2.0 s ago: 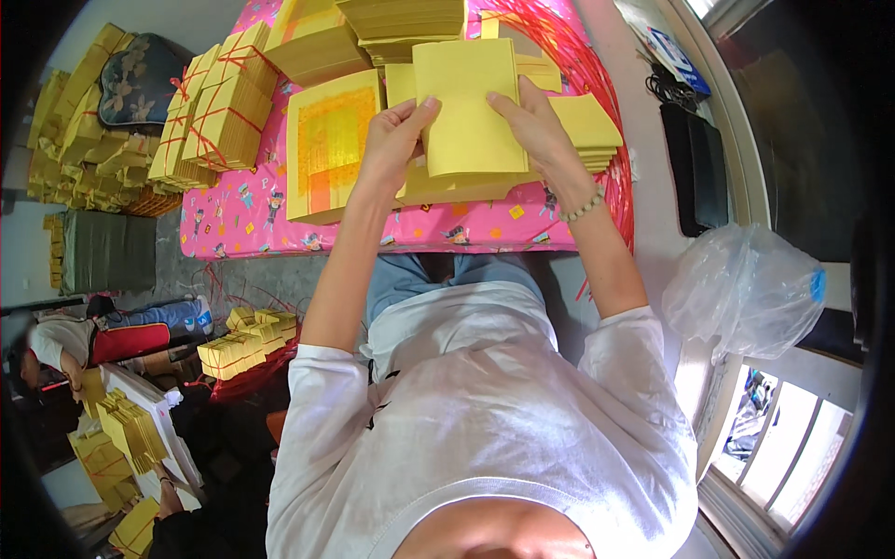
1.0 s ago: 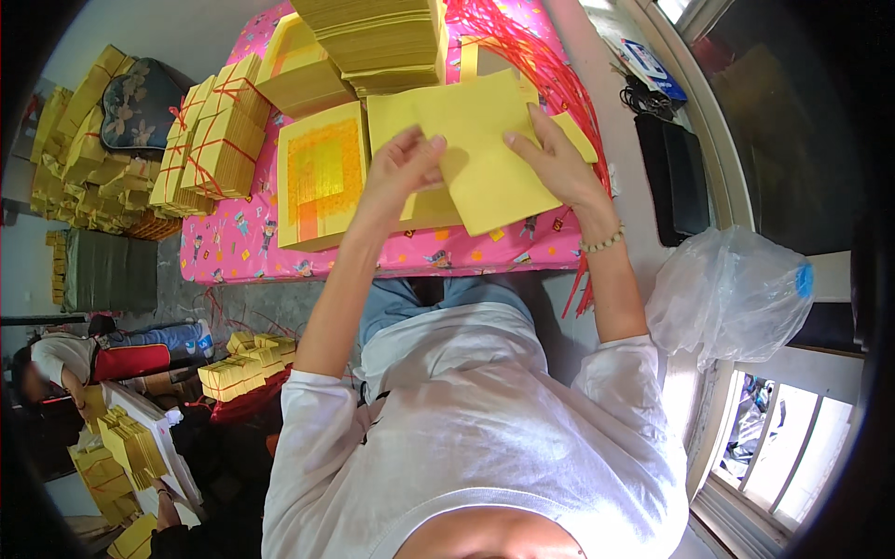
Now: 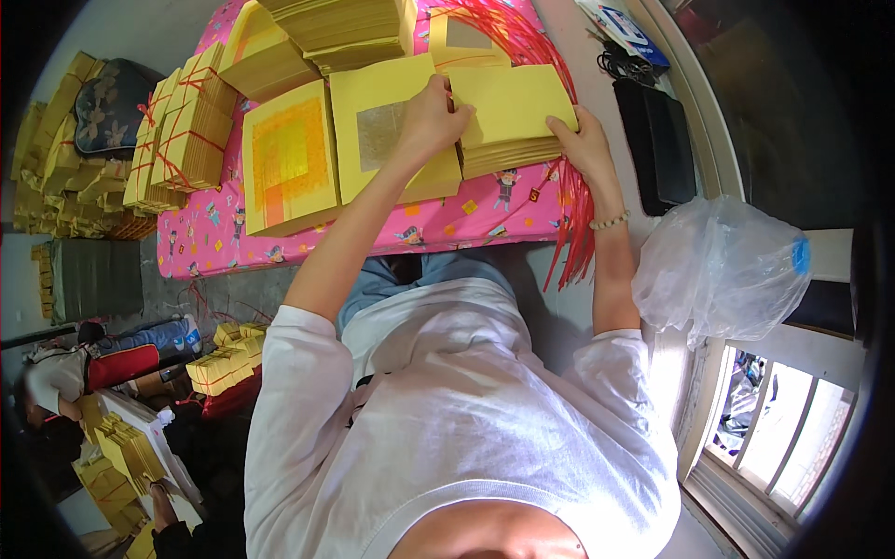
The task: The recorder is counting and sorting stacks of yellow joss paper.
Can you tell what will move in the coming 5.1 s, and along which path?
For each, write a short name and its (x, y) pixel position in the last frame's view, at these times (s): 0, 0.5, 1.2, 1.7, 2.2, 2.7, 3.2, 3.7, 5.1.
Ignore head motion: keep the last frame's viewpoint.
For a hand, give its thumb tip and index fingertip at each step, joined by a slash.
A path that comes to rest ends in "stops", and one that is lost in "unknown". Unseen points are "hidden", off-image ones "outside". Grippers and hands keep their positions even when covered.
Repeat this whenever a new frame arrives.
folded yellow joss paper sheets: (512, 103) (515, 119) (495, 127) (497, 106) stops
left hand: (468, 111)/(448, 93) (473, 122)/(458, 102) (462, 121)/(450, 86) (405, 192)/(396, 163) (407, 188)/(401, 177) (405, 180)/(400, 175) (405, 177)/(399, 174) (394, 169)/(390, 170) (397, 176)/(394, 177)
right hand: (548, 116)/(553, 112) (546, 129)/(557, 123) (506, 142)/(517, 117) (504, 127)/(509, 107) (462, 182)/(463, 165) (459, 171)/(463, 164) (460, 163)/(464, 158) (454, 155)/(458, 147) (422, 173)/(423, 146)

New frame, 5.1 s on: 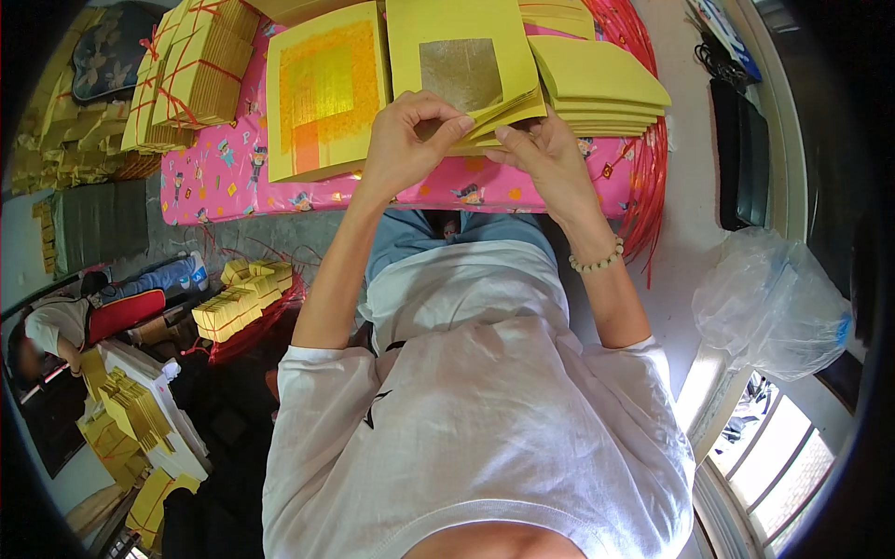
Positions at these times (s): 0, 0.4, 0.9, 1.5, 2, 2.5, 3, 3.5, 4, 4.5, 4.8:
yellow joss paper sheets with silver foil: (460, 71) (460, 73) (460, 73) (461, 74) (459, 73) (461, 70) (461, 72) (457, 65) (456, 61) (458, 53) (481, 48)
left hand: (467, 125)/(462, 125) (468, 124)/(462, 124) (469, 125)/(463, 124) (469, 126)/(464, 125) (472, 129)/(466, 123) (473, 129)/(466, 119) (462, 123)/(460, 121) (453, 113)/(447, 118) (448, 115)/(445, 122) (460, 116)/(457, 104) (404, 56)/(370, 35)
right hand: (501, 127)/(502, 95) (499, 124)/(500, 94) (497, 124)/(499, 96) (498, 123)/(501, 96) (499, 123)/(501, 94) (495, 126)/(503, 92) (492, 126)/(501, 94) (520, 125)/(551, 90) (517, 31)/(497, 45) (512, 46)/(505, 29) (544, 49)/(535, 21)

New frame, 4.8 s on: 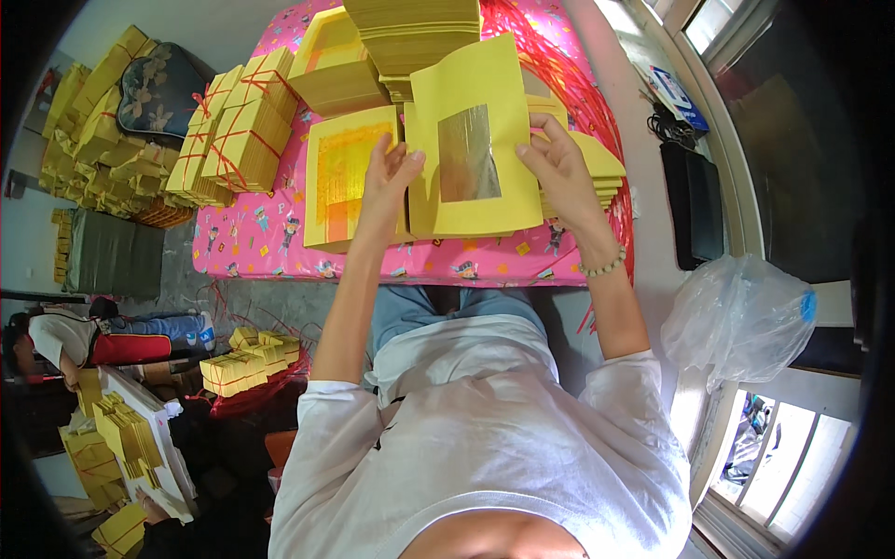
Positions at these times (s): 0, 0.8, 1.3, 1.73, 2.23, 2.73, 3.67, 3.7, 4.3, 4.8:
yellow joss paper sheets with silver foil: (470, 151) (466, 189) (480, 242) (449, 164) (456, 148) (452, 153) (487, 185) (486, 186) (490, 203) (500, 171)
left hand: (416, 155)/(390, 135) (414, 184)/(412, 166) (458, 222)/(487, 192) (450, 178)/(440, 145) (460, 170)/(444, 135) (461, 169)/(451, 145) (470, 176)/(459, 152) (468, 176)/(458, 152) (456, 164)/(456, 153) (463, 153)/(468, 150)
right hand: (516, 148)/(510, 126) (522, 164)/(515, 142) (511, 175)/(492, 166) (525, 127)/(501, 124) (479, 144)/(481, 122) (485, 147)/(485, 124) (513, 174)/(512, 156) (514, 175)/(513, 157) (522, 188)/(520, 174) (528, 151)/(523, 139)

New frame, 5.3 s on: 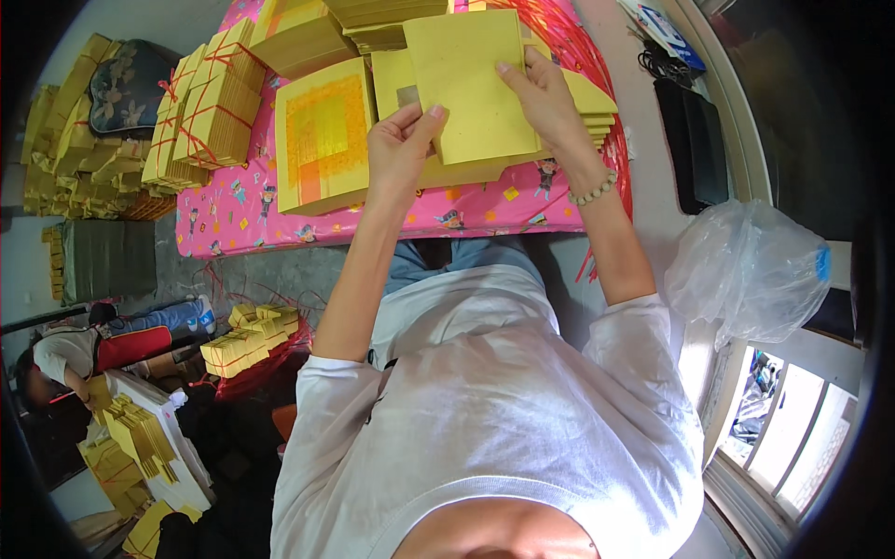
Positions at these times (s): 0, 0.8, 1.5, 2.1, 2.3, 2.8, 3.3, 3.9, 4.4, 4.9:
yellow joss paper sheets with silver foil: (473, 88) (467, 84) (531, 61) (549, 102) (548, 107) (535, 113) (535, 116) (546, 102) stops
left hand: (440, 107)/(444, 104) (433, 120)/(436, 115) (451, 49)/(449, 48) (515, 113)/(489, 95) (518, 123)/(493, 102) (517, 126)/(492, 100) (517, 142)/(511, 130) (471, 157)/(464, 142) (342, 186)/(335, 167) (320, 206)/(313, 190)
right hand: (498, 63)/(490, 56) (486, 61)/(480, 54) (584, 57)/(587, 48) (576, 82)/(583, 69) (575, 88)/(581, 74) (547, 105)/(556, 85) (546, 114)/(553, 93) (561, 87)/(563, 82) (450, 115)/(449, 107) (374, 189)/(374, 170)

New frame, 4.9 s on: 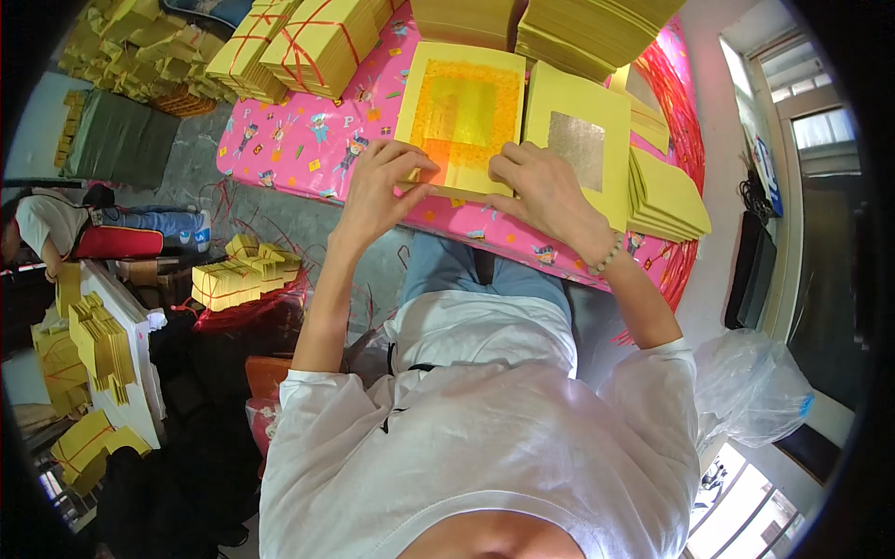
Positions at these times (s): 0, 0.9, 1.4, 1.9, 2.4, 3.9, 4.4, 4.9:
yellow joss paper sheets with gold foil: (466, 115) (463, 112) (462, 110) (466, 97) (468, 90) (504, 96) (508, 96) (524, 114)
left hand: (427, 187)/(428, 167) (427, 169)/(426, 165) (426, 169)/(423, 165) (440, 139)/(441, 125) (443, 132)/(448, 117) (492, 85)/(488, 68) (494, 86)/(491, 70) (504, 119)/(486, 78)
right hand: (496, 197)/(505, 179) (500, 174)/(513, 175) (498, 169)/(509, 173) (498, 143)/(514, 118) (483, 137)/(497, 68) (516, 89)/(516, 72) (519, 89)/(518, 73) (531, 123)/(539, 90)

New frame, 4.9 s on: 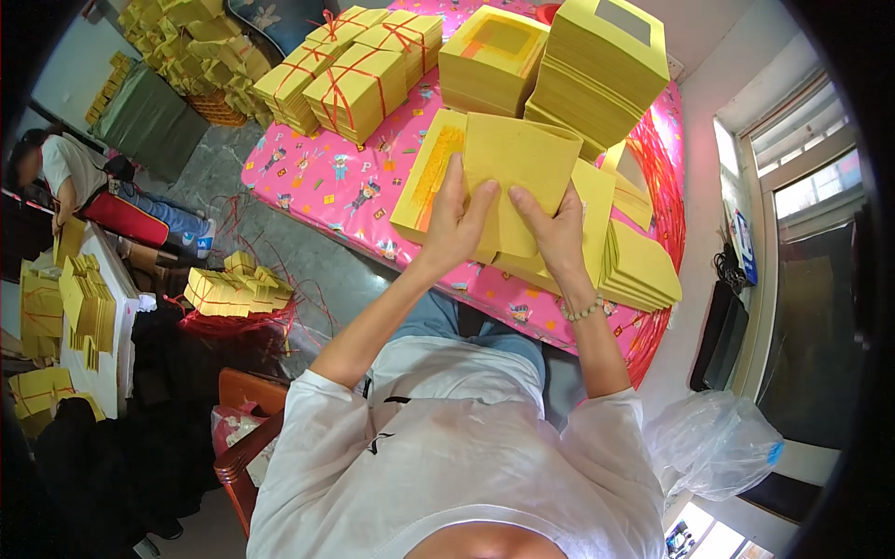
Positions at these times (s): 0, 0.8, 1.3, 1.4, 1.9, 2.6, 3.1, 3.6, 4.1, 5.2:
yellow joss paper sheets with gold foil: (515, 182) (488, 219) (469, 222) (467, 223) (428, 202) (392, 229) (335, 196) (350, 191) stops
yellow joss paper sheets with gold foil: (441, 168) (441, 168) (441, 168) (441, 168) (441, 168) (441, 168) (441, 168) (448, 183) (452, 187) (472, 171)
left hand: (495, 183)/(486, 146) (470, 210)/(463, 173) (453, 211)/(445, 177) (449, 210)/(442, 176) (412, 198)/(402, 170) (371, 224)/(367, 200) (320, 196)/(316, 186) (336, 199)/(327, 191) (412, 233)/(408, 195) (440, 220)/(436, 202)
right hand: (516, 188)/(528, 161) (527, 178)/(519, 179) (498, 218)/(494, 222) (492, 224)/(489, 228) (471, 243)/(475, 250) (459, 195)/(460, 198) (474, 247)/(483, 233) (481, 233)/(488, 231) (480, 228)/(488, 231) (479, 224)/(485, 219)

